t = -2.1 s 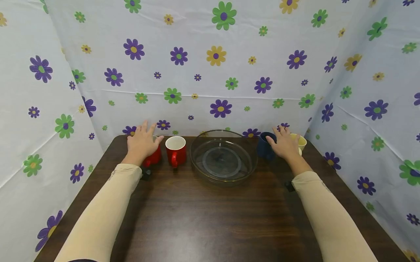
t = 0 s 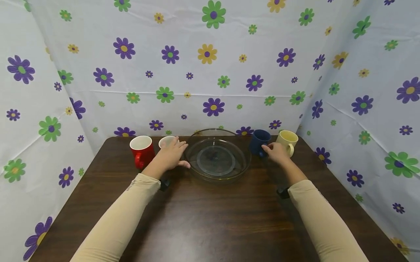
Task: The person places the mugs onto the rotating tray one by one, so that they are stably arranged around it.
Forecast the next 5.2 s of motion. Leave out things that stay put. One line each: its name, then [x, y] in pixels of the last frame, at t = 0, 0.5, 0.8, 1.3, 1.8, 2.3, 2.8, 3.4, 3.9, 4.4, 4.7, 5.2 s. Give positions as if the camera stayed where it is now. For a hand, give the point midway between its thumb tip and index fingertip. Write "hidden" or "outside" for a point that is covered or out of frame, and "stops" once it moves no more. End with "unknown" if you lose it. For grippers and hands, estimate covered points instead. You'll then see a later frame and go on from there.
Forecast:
dark blue mug: [260, 142] [260, 142] [260, 142] [260, 142] [260, 141] [260, 141] [259, 141] [260, 139] [260, 136] [260, 133] [258, 131] [256, 129]
right hand: [266, 147] [266, 148] [266, 148] [265, 149] [264, 149] [266, 149] [268, 149] [270, 147] [270, 144] [270, 141] [270, 139] [267, 138]

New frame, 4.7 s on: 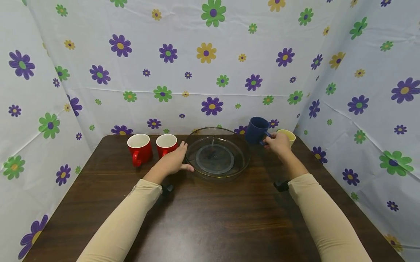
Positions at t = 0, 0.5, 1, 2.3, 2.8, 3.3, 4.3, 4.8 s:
dark blue mug: [256, 130] [254, 128] [248, 128] [237, 128] [236, 128] [234, 129] [218, 135] [212, 137]
right hand: [267, 139] [265, 137] [260, 136] [251, 133] [250, 134] [248, 135] [231, 138] [226, 137]

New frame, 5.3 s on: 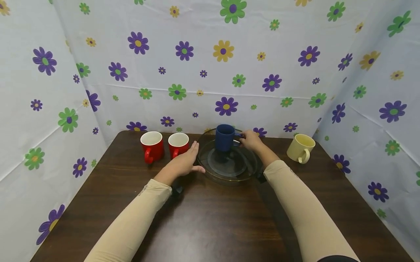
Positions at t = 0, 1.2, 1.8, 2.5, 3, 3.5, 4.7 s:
pale yellow mug: [301, 148] [301, 148] [302, 147] [301, 147] [297, 144] [295, 140] [282, 133]

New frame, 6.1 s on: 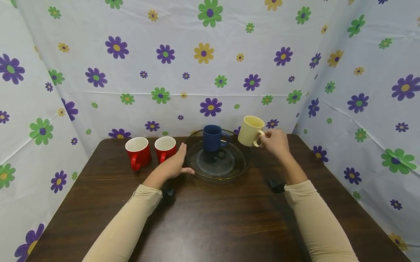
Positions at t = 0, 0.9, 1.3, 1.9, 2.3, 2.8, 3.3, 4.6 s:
pale yellow mug: [251, 131] [241, 135] [238, 137] [236, 140] [233, 142] [232, 144] [231, 146] [228, 146]
right hand: [262, 137] [252, 141] [249, 143] [246, 146] [244, 147] [243, 150] [241, 152] [232, 156]

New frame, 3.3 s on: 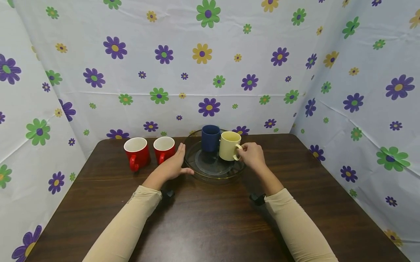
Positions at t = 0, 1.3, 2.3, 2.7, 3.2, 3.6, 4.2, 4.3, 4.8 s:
right hand: [239, 151] [230, 156] [244, 145] [244, 149] stops

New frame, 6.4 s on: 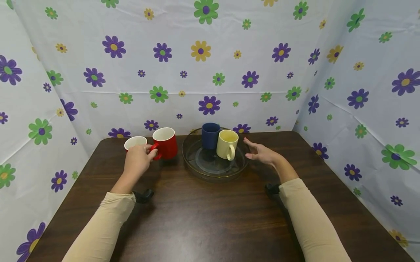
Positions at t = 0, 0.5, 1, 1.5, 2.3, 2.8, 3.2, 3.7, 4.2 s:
red mug with white inside: [166, 143] [169, 140] [169, 139] [172, 138] [178, 139] [182, 139] [186, 140] [191, 142] [196, 144]
left hand: [153, 150] [154, 147] [154, 146] [156, 143] [162, 143] [167, 143] [171, 143] [176, 145] [181, 147]

